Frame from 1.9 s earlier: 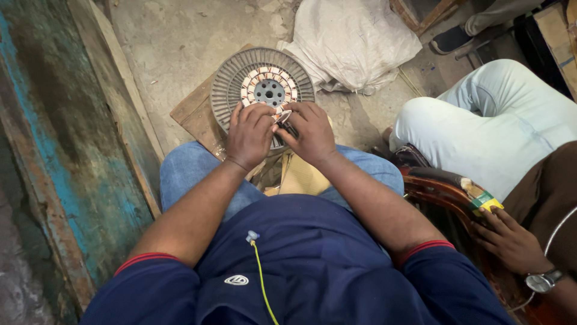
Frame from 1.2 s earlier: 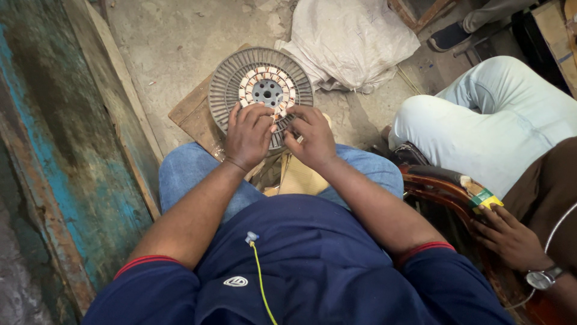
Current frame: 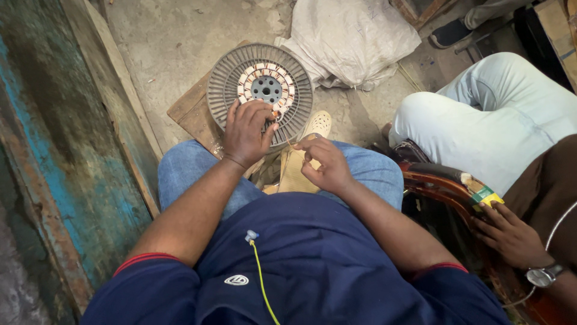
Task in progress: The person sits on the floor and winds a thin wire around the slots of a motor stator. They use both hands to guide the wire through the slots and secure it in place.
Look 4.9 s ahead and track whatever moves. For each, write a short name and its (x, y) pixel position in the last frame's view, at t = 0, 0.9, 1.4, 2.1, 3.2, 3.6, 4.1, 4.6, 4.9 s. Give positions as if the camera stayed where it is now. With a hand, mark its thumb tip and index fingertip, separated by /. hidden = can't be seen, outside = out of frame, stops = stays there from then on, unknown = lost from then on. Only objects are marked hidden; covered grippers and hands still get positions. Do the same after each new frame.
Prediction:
thin white wire: (285, 134) (280, 126) (277, 125) (278, 130) (278, 138) stops
right hand: (305, 162)/(310, 161) (309, 165)/(314, 153) (278, 132)/(284, 128) (282, 138)/(285, 133) (285, 146)/(283, 143) (286, 145)/(284, 143) (281, 145)/(279, 145) (279, 143)/(276, 144) (281, 142)/(280, 140)

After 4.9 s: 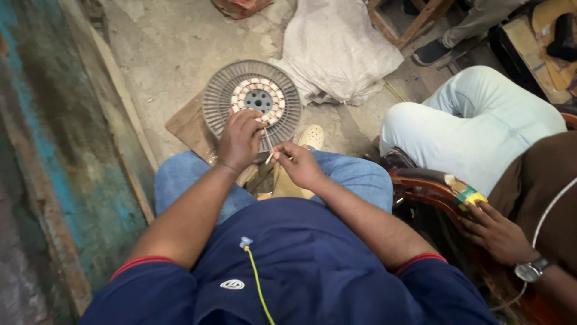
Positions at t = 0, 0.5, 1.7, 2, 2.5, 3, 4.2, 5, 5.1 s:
thin white wire: (270, 149) (274, 146) (273, 151) (271, 146) (282, 120) (270, 117) (274, 137) (263, 144) (266, 133)
left hand: (262, 134)/(262, 127) (265, 132)/(262, 121) (267, 134)/(261, 122) (268, 129)/(262, 124) (268, 126)/(264, 124) (265, 130)/(264, 122) (274, 128)/(273, 118) (271, 130)/(267, 122) (267, 131)/(266, 123)
right hand: (275, 153)/(273, 151) (277, 152)/(276, 152) (284, 173)/(280, 165) (288, 177)/(285, 170) (311, 114)/(306, 109) (278, 104)/(274, 100) (278, 112)/(273, 109) (275, 125)/(271, 118) (278, 129)/(275, 111)

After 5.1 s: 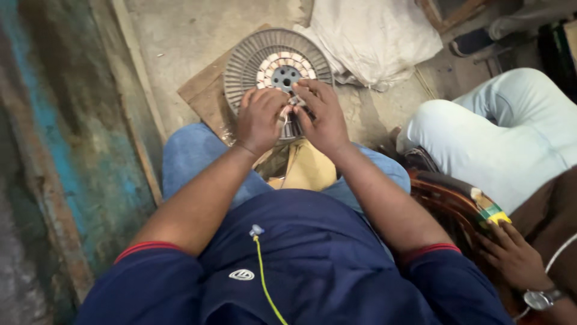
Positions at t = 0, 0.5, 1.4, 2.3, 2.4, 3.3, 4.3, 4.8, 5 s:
thin white wire: (286, 112) (278, 121) (266, 118) (262, 116) (268, 114) (308, 109) (293, 113) (286, 119) (286, 118)
left hand: (287, 110)/(287, 101) (278, 111)/(281, 99) (273, 108)/(272, 101) (267, 106)/(267, 98) (266, 106)/(265, 100) (305, 96)/(303, 84) (287, 108)/(283, 102) (277, 106)/(276, 101) (275, 111)/(275, 104)
right hand: (300, 110)/(300, 89) (284, 129)/(291, 116) (274, 122)/(277, 114) (269, 120)/(272, 113) (268, 119)/(273, 111) (309, 118)/(311, 107) (313, 154)/(316, 152) (309, 162)/(314, 160) (313, 160)/(317, 158)

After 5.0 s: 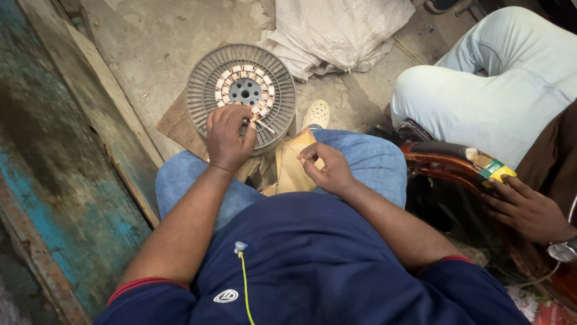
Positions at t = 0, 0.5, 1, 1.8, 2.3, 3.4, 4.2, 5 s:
thin white wire: (265, 126) (267, 127) (266, 127) (269, 127) (277, 129) (271, 138) stops
left hand: (252, 122)/(250, 115) (257, 124)/(254, 116) (255, 127)/(255, 115) (259, 125)/(258, 113) (265, 126)/(258, 114) (273, 132)/(258, 112) stops
right hand: (303, 160)/(306, 157) (302, 165)/(304, 161) (303, 148)/(307, 136) (280, 139)/(283, 135) (287, 137)/(290, 134) (278, 145)/(285, 133) (279, 146)/(280, 139) (281, 150)/(279, 146)

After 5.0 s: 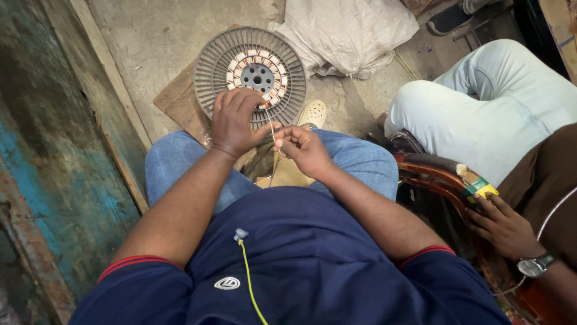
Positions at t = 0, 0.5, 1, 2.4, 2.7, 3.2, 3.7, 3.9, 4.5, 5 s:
thin white wire: (272, 129) (273, 129) (276, 131) (276, 132) (276, 134) (279, 122) (279, 110) (276, 103) stops
right hand: (278, 143)/(276, 139) (282, 146)/(279, 141) (290, 155)/(284, 150) (294, 163)/(290, 162) (293, 165)/(289, 164) (302, 150)/(297, 148) (295, 120)/(292, 111) (291, 96)/(289, 91) (284, 91)/(280, 84) (280, 95)/(274, 88)

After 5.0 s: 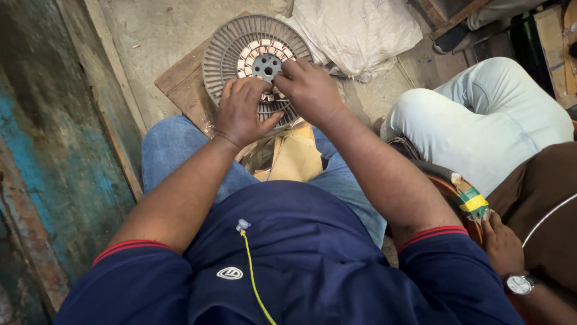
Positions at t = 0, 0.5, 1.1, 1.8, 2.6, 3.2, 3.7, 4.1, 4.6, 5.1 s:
thin white wire: (279, 100) (275, 99) (275, 99) (286, 96) (271, 111) (276, 112) (278, 112) (274, 111) stops
left hand: (279, 115)/(269, 85) (277, 114)/(264, 92) (273, 112)/(272, 93) (270, 107)/(270, 93) (271, 105)/(270, 87) (271, 106)/(273, 85) (270, 105)/(280, 91) (271, 105)/(273, 93) (270, 106)/(279, 89) (271, 106)/(274, 97)
right hand: (286, 89)/(280, 81) (280, 89)/(272, 83) (273, 83)/(272, 72) (269, 111)/(277, 112) (283, 131)/(289, 130) (296, 151)/(302, 152) (292, 163)/(297, 161) (276, 123)/(288, 106) (274, 112)/(282, 112) (274, 111)/(278, 110)

